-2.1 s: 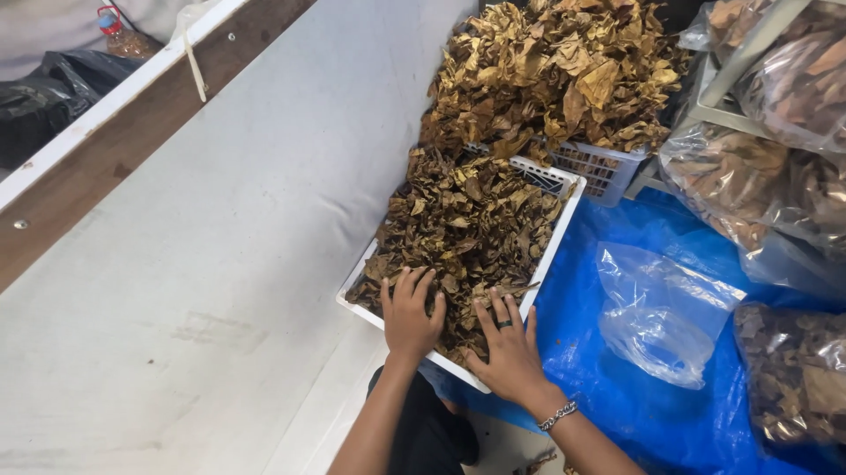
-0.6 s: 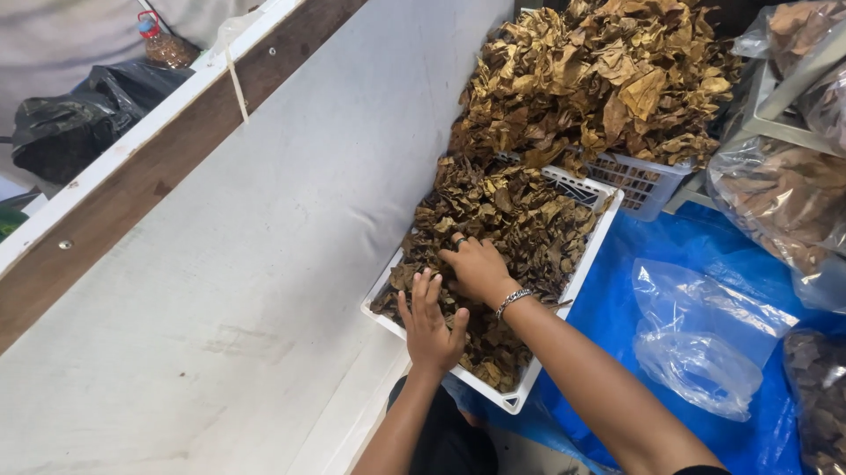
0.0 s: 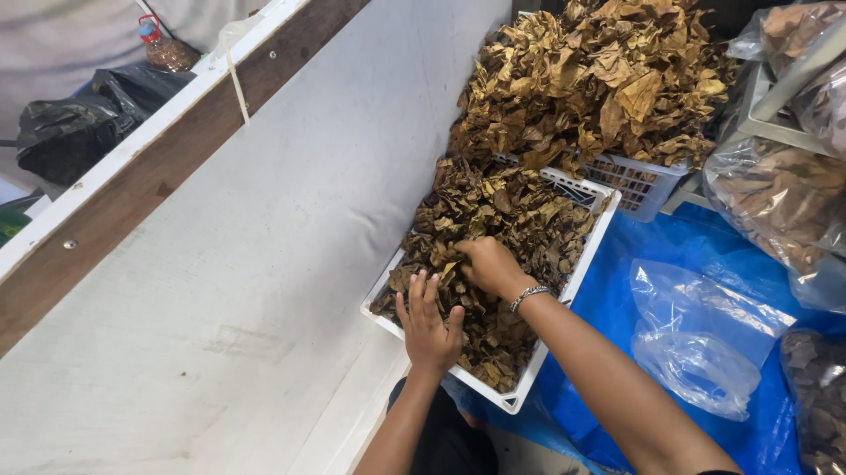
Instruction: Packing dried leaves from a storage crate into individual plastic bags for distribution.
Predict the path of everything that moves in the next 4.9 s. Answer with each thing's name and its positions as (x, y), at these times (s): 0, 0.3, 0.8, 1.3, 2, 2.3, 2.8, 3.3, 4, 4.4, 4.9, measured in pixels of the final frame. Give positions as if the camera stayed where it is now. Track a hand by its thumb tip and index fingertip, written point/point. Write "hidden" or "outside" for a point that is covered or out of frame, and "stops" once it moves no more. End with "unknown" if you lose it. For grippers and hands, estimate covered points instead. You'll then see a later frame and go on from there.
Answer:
clear plastic bag: (701, 336) (701, 336) (701, 336) (701, 336) (701, 336) (701, 336) (697, 345) (699, 351) (710, 370) (714, 357) (683, 359)
large handful of dried leaves: (456, 264) (469, 245) (516, 231) (577, 260) (714, 428) (714, 464) (665, 430) (654, 389) (686, 374) (699, 356) (666, 361)
left hand: (461, 305)/(437, 275) (461, 305)/(436, 274) (464, 305)/(439, 274) (460, 315)/(436, 282) (661, 457)/(658, 427) (698, 418)/(673, 366) (684, 368)/(685, 344) (693, 375)/(709, 364) (721, 374)/(720, 366) (722, 353)/(716, 343) (710, 351)/(708, 339)
right hand: (469, 263)/(458, 251) (478, 245)/(473, 226) (504, 234)/(505, 212) (595, 270)/(580, 258) (760, 450)/(744, 426) outside/(750, 469) (706, 452)/(695, 438) (692, 395)/(680, 383) (730, 359)/(728, 352) (752, 357)/(757, 355) (678, 371)/(682, 373)

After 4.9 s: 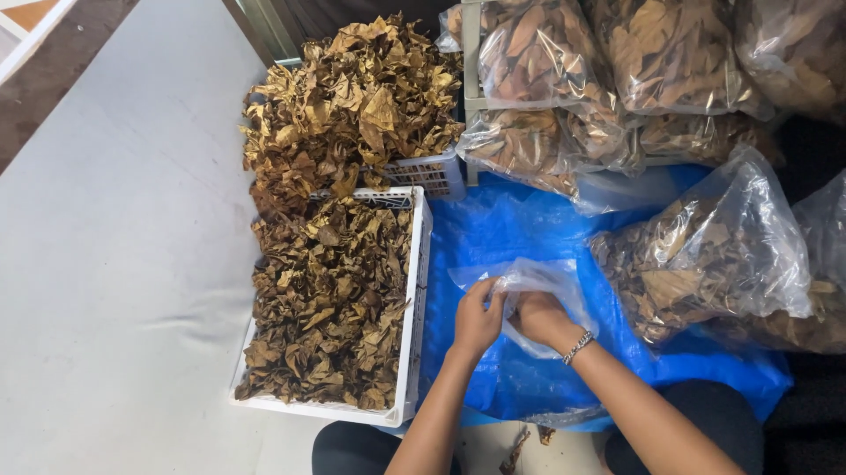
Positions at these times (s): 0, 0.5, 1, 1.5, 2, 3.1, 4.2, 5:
large handful of dried leaves: (526, 303) (546, 261) (538, 270) stops
small handful of dried leaves: hidden hidden hidden hidden hidden hidden (342, 337) (363, 294)
left hand: (502, 291)/(503, 280) (497, 288)/(497, 281) (500, 306)/(492, 287) (505, 348)/(474, 318) (484, 378)/(463, 351) (321, 368)/(303, 354) (329, 358)/(310, 346) (334, 357)/(303, 343)
right hand: (511, 314)/(520, 312) (532, 282)/(530, 248) (517, 365)/(516, 335) (527, 346)/(526, 325) (528, 358)/(525, 330) (385, 381)/(386, 344) (364, 339)/(341, 321) (343, 290)/(351, 274)

